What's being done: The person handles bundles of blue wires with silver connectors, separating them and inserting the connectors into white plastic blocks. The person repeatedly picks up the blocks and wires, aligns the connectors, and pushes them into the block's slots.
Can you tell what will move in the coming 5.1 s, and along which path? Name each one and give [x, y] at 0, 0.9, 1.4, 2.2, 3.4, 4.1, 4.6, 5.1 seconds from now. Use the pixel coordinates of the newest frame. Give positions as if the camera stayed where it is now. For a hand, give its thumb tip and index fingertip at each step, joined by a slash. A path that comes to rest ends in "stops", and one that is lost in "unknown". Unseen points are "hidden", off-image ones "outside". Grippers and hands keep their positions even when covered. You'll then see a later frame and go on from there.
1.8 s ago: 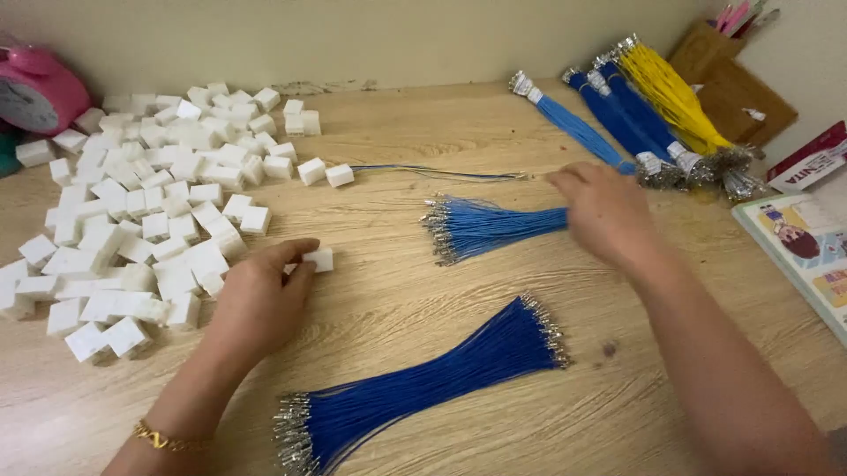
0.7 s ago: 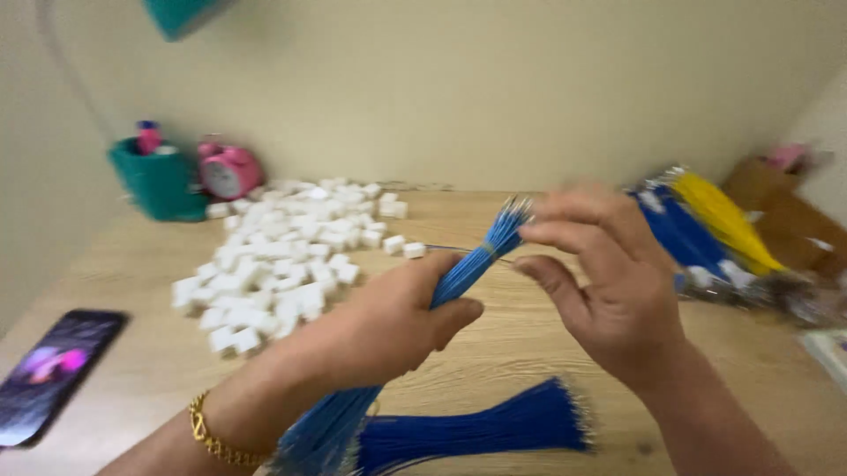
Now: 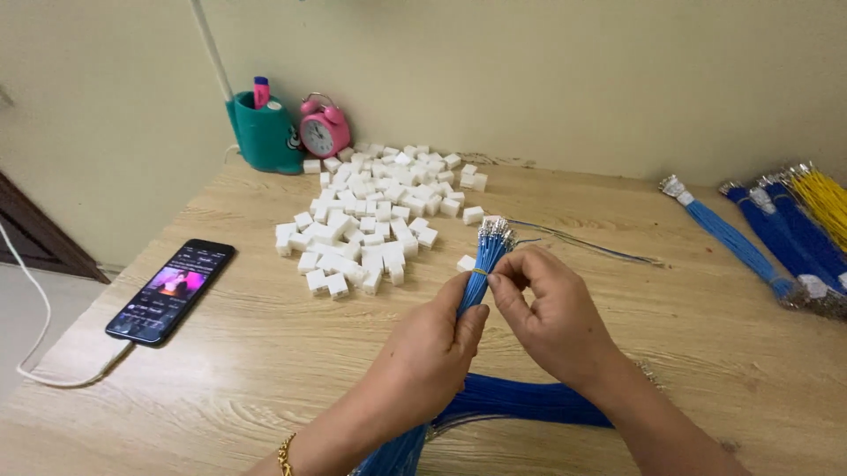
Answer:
light blue wire bundle with silver connectors: [437, 364] [414, 341] [384, 335] [381, 339] [387, 355] [390, 342] [382, 348] hidden
thin yellow rubber band: [480, 272] [473, 280] [420, 274] [407, 271] [466, 278] [428, 281] [441, 284] hidden
left hand: [484, 307]/[478, 279] [451, 322]/[446, 288] [402, 306]/[427, 303] [399, 300]/[417, 306] [413, 328]/[433, 299] [407, 313]/[433, 301] [402, 327]/[424, 301] unknown
right hand: [494, 279]/[497, 289] [505, 276]/[493, 283] [500, 258]/[481, 245] [423, 287]/[425, 286] [514, 270]/[508, 282] [435, 304]/[430, 294] [502, 290]/[485, 293] [473, 270]/[461, 278]

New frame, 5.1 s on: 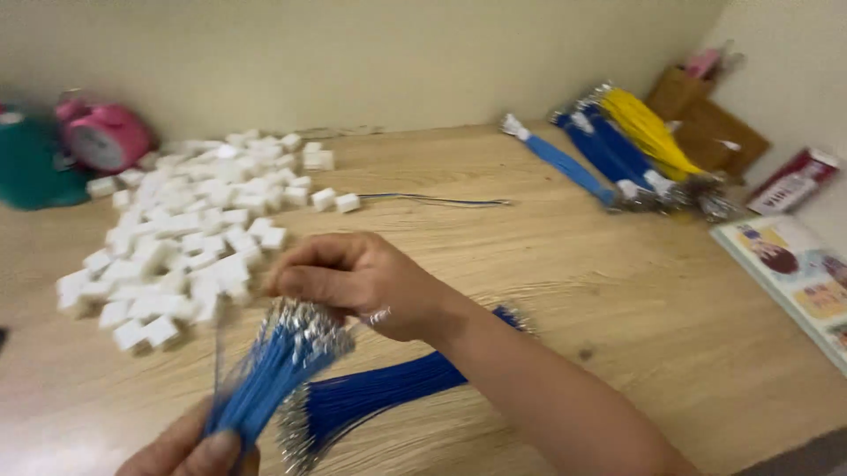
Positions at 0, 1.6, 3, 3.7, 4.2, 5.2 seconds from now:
light blue wire bundle with silver connectors: hidden [222, 416] [230, 308] [284, 335] [345, 213] [423, 10]
right hand: [288, 277]/[279, 290] [266, 320]/[258, 321] [682, 206]/[690, 200] [360, 316]/[374, 298] [424, 154]/[455, 195] outside/[502, 1]

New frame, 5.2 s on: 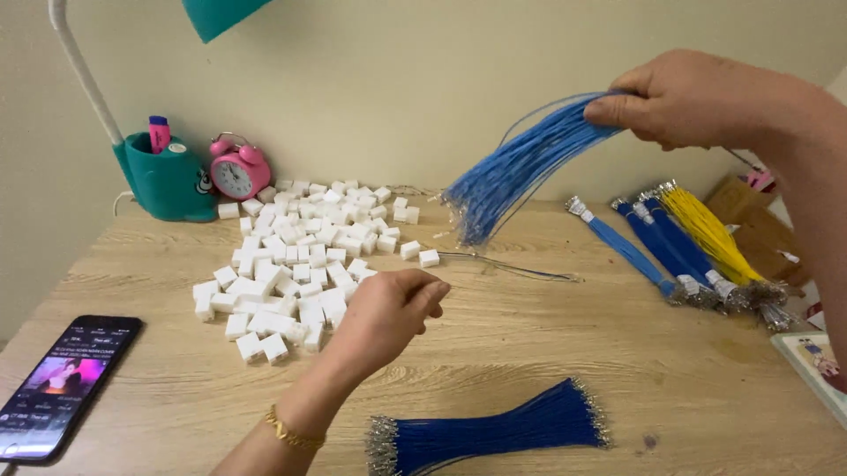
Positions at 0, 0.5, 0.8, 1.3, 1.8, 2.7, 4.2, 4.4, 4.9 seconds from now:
light blue wire bundle with silver connectors: [562, 136] [619, 139] [650, 140] [698, 142] [741, 101] [578, 152] [511, 198] [511, 196] [518, 185]
left hand: [446, 287]/[447, 301] [456, 308]/[456, 303] [462, 302]/[461, 298] [477, 275]/[472, 275] [708, 314]/[713, 326] [532, 205]/[539, 184] [458, 256]/[453, 263] [420, 255]/[429, 262] [447, 267]/[447, 272]

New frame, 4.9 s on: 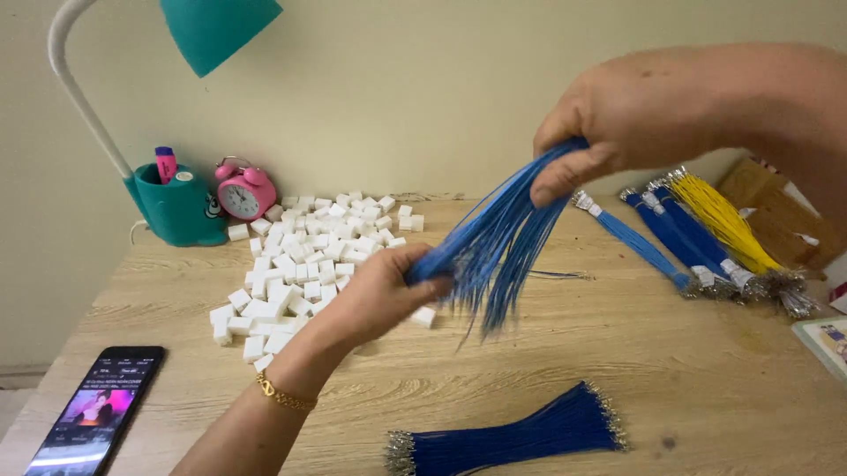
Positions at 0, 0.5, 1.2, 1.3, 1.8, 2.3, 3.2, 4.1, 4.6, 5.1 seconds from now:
light blue wire bundle with silver connectors: [516, 205] [512, 204] [431, 140] [432, 145] [407, 147] [417, 147] [437, 154] [429, 160] [425, 168] [443, 175]
left hand: [452, 287]/[452, 292] [512, 269]/[482, 143] [466, 113]/[480, 132] [457, 109]/[478, 130] [430, 109]/[454, 144] [446, 118]/[459, 148] [474, 116]/[482, 150] [463, 135]/[468, 162] [452, 127]/[460, 150] [483, 155]/[485, 172]
right hand: [539, 201]/[569, 202] [516, 213]/[551, 194] [474, 210]/[470, 162] [467, 211]/[479, 154] [516, 186]/[506, 193] [507, 218]/[502, 219] [470, 242]/[470, 248] [481, 235]/[488, 234] [492, 220]/[499, 225] [519, 251]/[512, 252]

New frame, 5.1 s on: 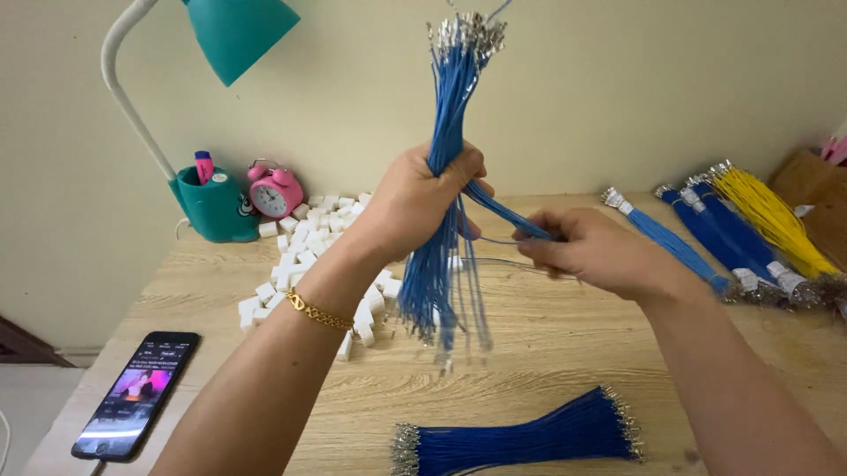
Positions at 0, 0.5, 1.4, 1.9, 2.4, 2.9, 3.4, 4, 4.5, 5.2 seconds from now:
light blue wire bundle with silver connectors: [445, 172] [487, 172] [456, 161] [465, 164] [447, 158] [430, 166] [439, 170] [457, 175] [482, 165] [477, 173]
left hand: [481, 151]/[485, 168] [512, 158]/[516, 169] [486, 134]/[487, 162] [500, 135]/[501, 164] [482, 117]/[490, 155] [449, 124]/[458, 156] [459, 128]/[472, 162] [485, 142]/[495, 172] [515, 142]/[512, 170] [510, 153]/[509, 185]
right hand: [525, 248]/[519, 249] [480, 254]/[488, 250] [494, 236]/[492, 229] [477, 253]/[482, 252] [488, 253]/[496, 248] [484, 286]/[478, 265] [489, 248]/[499, 232] [487, 274]/[493, 250] [506, 242]/[499, 240] [514, 261]/[513, 281]

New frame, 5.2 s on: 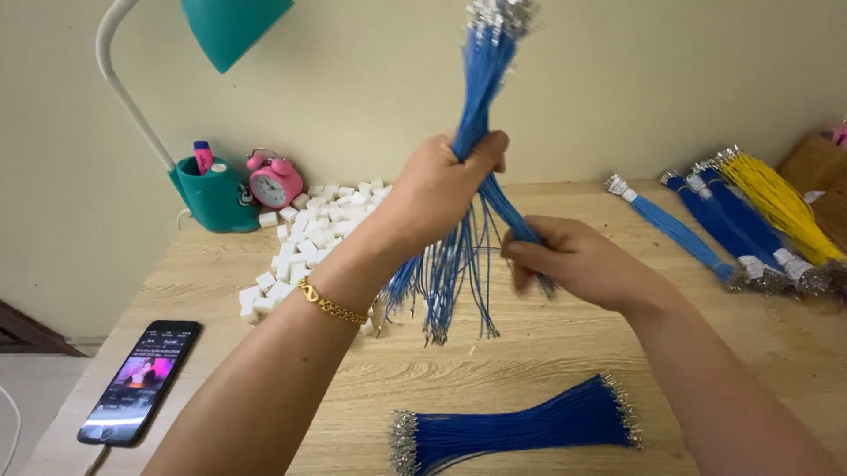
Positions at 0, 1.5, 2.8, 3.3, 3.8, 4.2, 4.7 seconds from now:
light blue wire bundle with silver connectors: [468, 156] [471, 147] [475, 153] [463, 151] [497, 152] [523, 158] [457, 154]
left hand: [500, 135]/[500, 168] [502, 127]/[499, 161] [497, 119]/[498, 154] [477, 96]/[484, 132] [521, 118]/[522, 146] [544, 133]/[522, 155] [464, 125]/[464, 146]
right hand: [507, 247]/[506, 267] [487, 228]/[488, 225] [491, 247]/[503, 249] [487, 234]/[498, 241] [467, 255]/[479, 219] [513, 250]/[504, 231] [467, 232]/[471, 229]

